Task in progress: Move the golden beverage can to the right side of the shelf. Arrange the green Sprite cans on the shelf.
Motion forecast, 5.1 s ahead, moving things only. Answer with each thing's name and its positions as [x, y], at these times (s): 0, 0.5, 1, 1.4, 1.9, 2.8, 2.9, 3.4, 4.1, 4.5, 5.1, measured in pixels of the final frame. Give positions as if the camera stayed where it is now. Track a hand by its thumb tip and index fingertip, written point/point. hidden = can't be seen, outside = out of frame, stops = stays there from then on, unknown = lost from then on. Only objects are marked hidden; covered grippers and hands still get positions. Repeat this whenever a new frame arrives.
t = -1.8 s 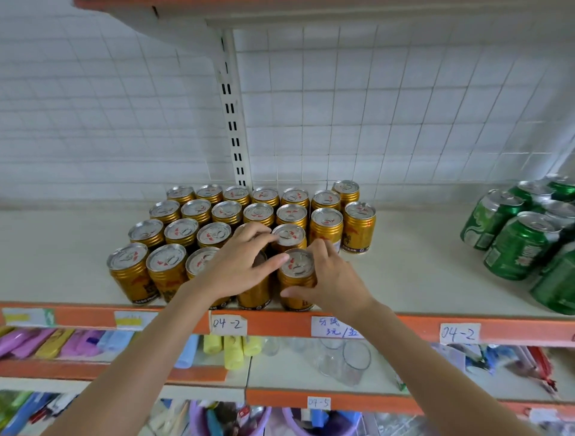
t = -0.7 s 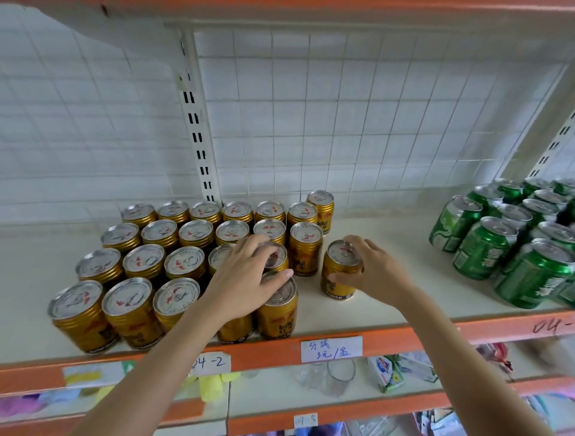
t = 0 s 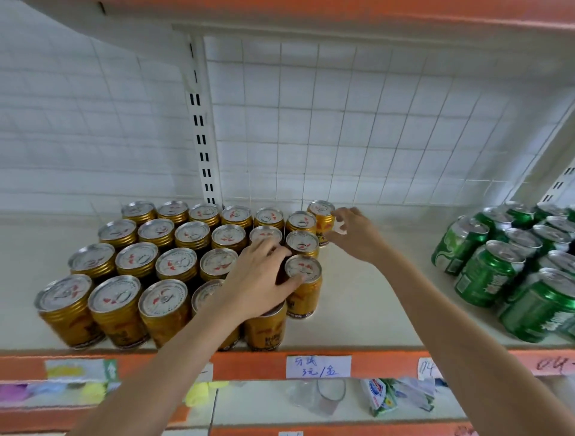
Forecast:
golden beverage can: [322, 221] [325, 223] [358, 290] [325, 315] [308, 315] stops
green Sprite can: [459, 245] [459, 245] [459, 245] [459, 245] [459, 245] [459, 245] [459, 245] [459, 245] [473, 236] [465, 224] [471, 220]
left hand: [305, 273]/[294, 247] [311, 279]/[296, 250] [310, 278]/[297, 251] [307, 271]/[293, 250] [299, 270]/[292, 246] [324, 288]/[323, 272] [347, 292]/[346, 274] [533, 295]/[519, 270] [487, 238]/[469, 211] [476, 228]/[450, 204] [471, 222]/[446, 197]
right hand: [324, 231]/[330, 212] [319, 218]/[330, 199] [352, 289]/[357, 260] [317, 326]/[331, 282] [300, 322]/[320, 282] [351, 318]/[341, 288] [376, 316]/[363, 287] outside [507, 222]/[505, 203] [491, 221]/[485, 206] [479, 219]/[479, 209]

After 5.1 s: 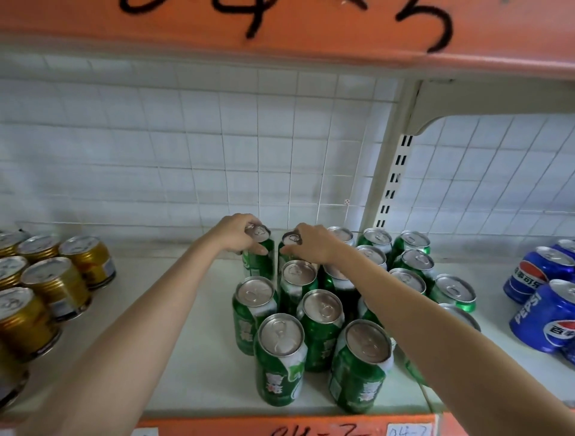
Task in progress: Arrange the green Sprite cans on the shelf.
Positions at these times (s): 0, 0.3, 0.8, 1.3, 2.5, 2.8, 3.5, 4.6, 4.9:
green Sprite can: [340, 237] [340, 237] [333, 247] [326, 247] stops
green Sprite can: [255, 315] [255, 315] [255, 315] [255, 315] [255, 286] [255, 287] [255, 269] stops
green Sprite can: [297, 284] [297, 284] [297, 284] [297, 284] [293, 280] [295, 271] stops
green Sprite can: [280, 359] [280, 359] [280, 359] [280, 359] [280, 359] [280, 359] [281, 359] [246, 329] [249, 323]
green Sprite can: [320, 328] [320, 328] [320, 328] [320, 328] [320, 328] [320, 328] [320, 331] [294, 330] [294, 330]
green Sprite can: [360, 366] [360, 366] [360, 366] [360, 366] [360, 366] [360, 366] [360, 366] [358, 365] [350, 357]
left hand: [271, 252]/[263, 222] [269, 254]/[264, 226] [268, 257]/[263, 228] [273, 244]/[265, 220] [272, 280]/[263, 248] [271, 281]/[260, 255] [309, 375]/[296, 305] [263, 342]/[279, 282] [270, 337]/[281, 281]
right hand: [279, 249]/[298, 236] [277, 247]/[292, 236] [319, 251]/[326, 229] [305, 246]/[310, 222] [296, 268]/[303, 245] [336, 292]/[340, 265] [309, 339]/[304, 285] [349, 391]/[342, 317] [337, 370]/[337, 308]

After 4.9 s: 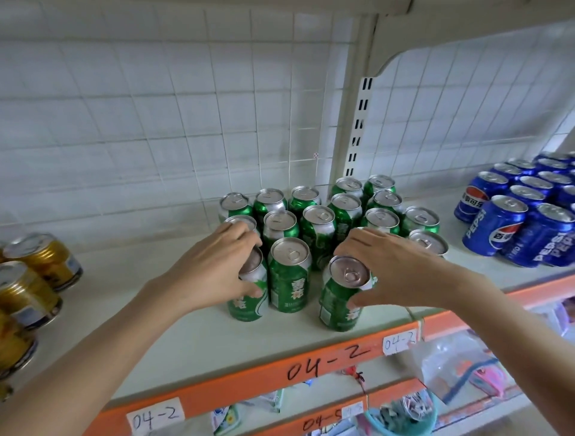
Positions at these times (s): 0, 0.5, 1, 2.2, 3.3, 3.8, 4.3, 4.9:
green Sprite can: [380, 186] [380, 186] [380, 186] [380, 186] [380, 186] [380, 186] [365, 191] [368, 190]
green Sprite can: [344, 293] [331, 283] [344, 268] [378, 251] stops
green Sprite can: [368, 252] [363, 264] [392, 271] stops
left hand: [271, 290]/[270, 238] [342, 299]/[333, 231] [359, 277]/[327, 236] [322, 191]/[310, 193] stops
right hand: [339, 303]/[329, 251] [352, 279]/[347, 221] [382, 273]/[363, 224] [365, 207]/[358, 184] [340, 194]/[342, 183] [355, 171]/[347, 174] [355, 189]/[362, 178] [373, 200]/[374, 188]

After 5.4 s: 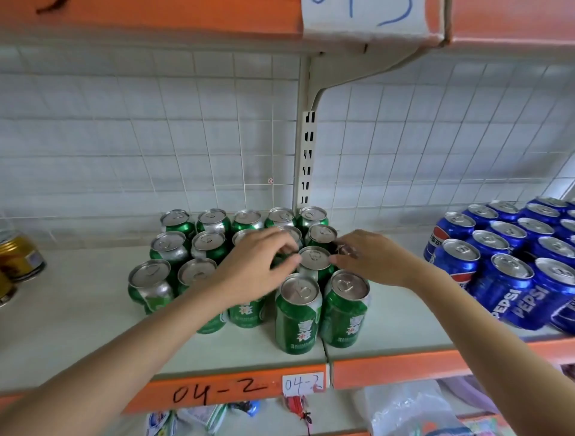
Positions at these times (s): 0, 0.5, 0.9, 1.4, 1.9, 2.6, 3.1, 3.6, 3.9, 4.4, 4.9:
green Sprite can: [297, 314] [284, 328] [263, 331] [263, 331] [263, 331] [232, 333] [129, 340] [140, 340] [135, 339] [141, 355] [141, 355]
green Sprite can: [344, 307] [344, 307] [344, 307] [344, 307] [344, 307] [284, 326] [215, 332] [198, 331] stops
green Sprite can: [314, 264] [306, 271] [294, 278] [297, 281] [292, 282] [292, 274] stops
green Sprite can: [349, 255] [348, 257] [347, 257] [346, 259] [331, 267] [334, 278] stops
left hand: [305, 257]/[302, 247] [307, 343]/[296, 286] [310, 286]/[297, 246] [315, 279]/[294, 244] [311, 274]/[293, 242] [253, 339]/[247, 276] [149, 342]/[150, 283] [156, 343]/[167, 287] [153, 341]/[169, 285] [148, 349]/[148, 308] [362, 401]/[344, 349]
right hand: [327, 254]/[331, 242] [294, 275]/[319, 251] [307, 257]/[314, 238] [330, 259]/[354, 248] [321, 264]/[338, 243] [265, 339]/[273, 281] [191, 347]/[204, 287] [173, 340]/[189, 283] [167, 341]/[189, 283] [209, 338]/[204, 282] [464, 395]/[436, 349]

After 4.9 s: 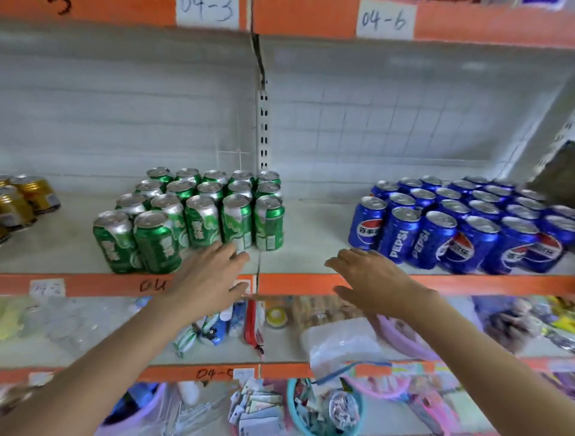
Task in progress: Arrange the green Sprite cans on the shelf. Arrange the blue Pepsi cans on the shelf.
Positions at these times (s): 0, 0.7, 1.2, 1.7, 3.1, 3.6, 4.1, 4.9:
blue Pepsi can: [384, 191] [384, 191] [384, 191] [393, 187] [396, 178] [409, 171] [418, 165] [418, 165]
blue Pepsi can: [410, 186] [410, 186] [410, 186] [415, 183] [412, 176] [421, 171] stops
left hand: [256, 277]/[254, 250] [399, 222]/[397, 202] [398, 184]/[391, 172] [396, 194]/[384, 184] [384, 185]/[366, 178] [382, 186]/[368, 174] [381, 180]/[359, 170] [386, 211]/[377, 195]
right hand: [328, 281]/[321, 257] [517, 270]/[513, 239] [447, 193]/[444, 179] [400, 188]/[419, 184] [386, 183]/[396, 181] [417, 185]/[424, 181] [408, 177]/[402, 166] [397, 204]/[398, 194]

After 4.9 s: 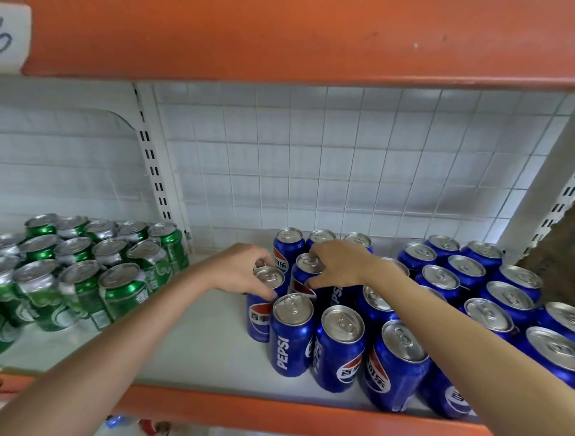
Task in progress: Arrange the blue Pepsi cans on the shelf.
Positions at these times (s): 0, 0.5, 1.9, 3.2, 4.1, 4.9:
blue Pepsi can: [265, 304] [272, 281] [276, 283] [270, 304] [273, 299] [278, 298]
blue Pepsi can: [307, 275] [309, 279] [314, 279] [291, 271] [286, 264] [292, 266]
blue Pepsi can: [342, 295] [347, 280] [346, 294] [326, 278] [326, 268] [324, 280]
blue Pepsi can: [292, 334] [292, 334] [292, 334] [292, 334] [283, 354] [281, 354]
left hand: [278, 295]/[279, 267] [289, 272]/[276, 259] [287, 287]/[286, 257] [301, 257]/[284, 250] [293, 301]/[264, 284] [309, 269]/[292, 259]
right hand: [306, 282]/[316, 264] [337, 290]/[341, 260] [309, 285]/[322, 263] [315, 276]/[326, 248] [270, 345]/[289, 321] [316, 277]/[327, 247]

